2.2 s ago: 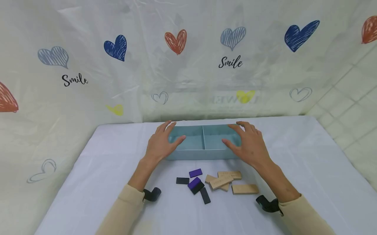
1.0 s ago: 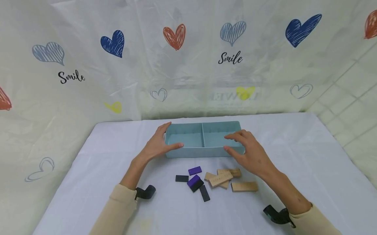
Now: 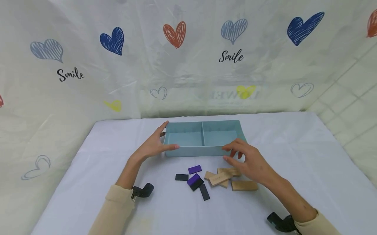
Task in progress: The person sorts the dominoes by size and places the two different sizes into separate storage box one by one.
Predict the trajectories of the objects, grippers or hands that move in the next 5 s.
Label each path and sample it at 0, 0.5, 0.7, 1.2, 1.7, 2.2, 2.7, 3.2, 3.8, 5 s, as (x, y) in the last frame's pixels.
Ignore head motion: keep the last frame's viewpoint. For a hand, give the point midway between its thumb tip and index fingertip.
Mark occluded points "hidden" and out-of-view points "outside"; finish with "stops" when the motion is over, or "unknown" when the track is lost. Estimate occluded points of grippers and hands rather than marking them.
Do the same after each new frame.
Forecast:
large wooden domino: (220, 178) (220, 178) (220, 178) (221, 178) (221, 177) (221, 175) (219, 168) (219, 160) (220, 149) (218, 137)
right hand: (228, 156) (227, 165) (227, 168) (225, 177) (225, 180) (224, 179) (223, 172) (224, 163) (225, 152) (222, 139)

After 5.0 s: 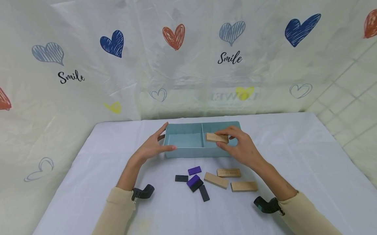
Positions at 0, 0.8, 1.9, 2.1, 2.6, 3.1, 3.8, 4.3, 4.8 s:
large wooden domino: (217, 138) (217, 135) (213, 131) (213, 130) (213, 127) (214, 138) stops
right hand: (221, 140) (220, 136) (217, 132) (217, 131) (217, 129) (219, 127) (221, 131) (222, 137) (222, 141)

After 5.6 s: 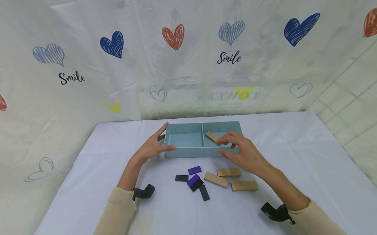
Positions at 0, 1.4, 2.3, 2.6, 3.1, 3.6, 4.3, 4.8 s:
large wooden domino with printed marking: (229, 172) (229, 172) (229, 172) (229, 172) (228, 171) (228, 172) (227, 168) (226, 162)
right hand: (223, 150) (226, 161) (228, 167) (229, 170) (231, 173) (233, 175) (232, 170) (231, 165)

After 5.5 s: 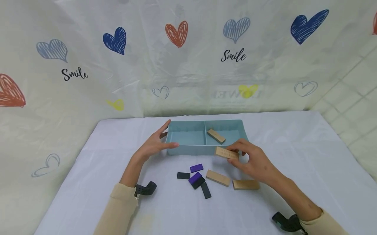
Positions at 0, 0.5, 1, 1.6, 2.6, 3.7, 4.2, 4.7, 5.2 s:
large wooden domino with printed marking: (227, 154) (227, 148) (228, 142) (230, 136) (230, 131) (229, 127) (230, 126) (228, 136) (228, 136)
right hand: (232, 157) (233, 151) (235, 146) (235, 139) (235, 134) (235, 129) stops

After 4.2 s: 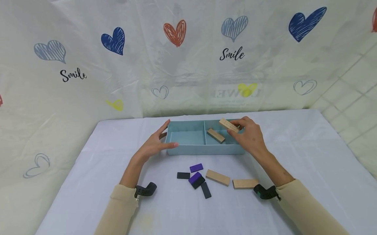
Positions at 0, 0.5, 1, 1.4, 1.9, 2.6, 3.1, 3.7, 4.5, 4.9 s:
large wooden domino with printed marking: (229, 125) (227, 134) stops
right hand: (234, 127) (236, 127) (235, 129) (234, 132) (230, 139) (226, 151) (221, 158) (218, 165) (218, 176) (219, 178)

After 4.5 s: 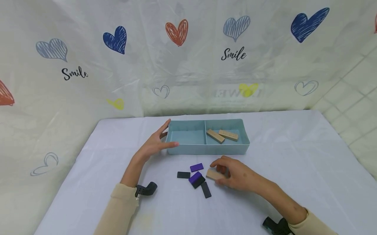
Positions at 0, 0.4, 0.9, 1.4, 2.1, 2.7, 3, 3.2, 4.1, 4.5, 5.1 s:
large wooden domino: (218, 177) (218, 176) (217, 176) (215, 173) (216, 160) (217, 152) (218, 147) (219, 145) (220, 137) stops
right hand: (219, 176) (219, 178) (218, 177) (219, 174) (218, 161) (220, 153) (222, 148) (223, 146) (224, 138) (225, 136) (225, 135)

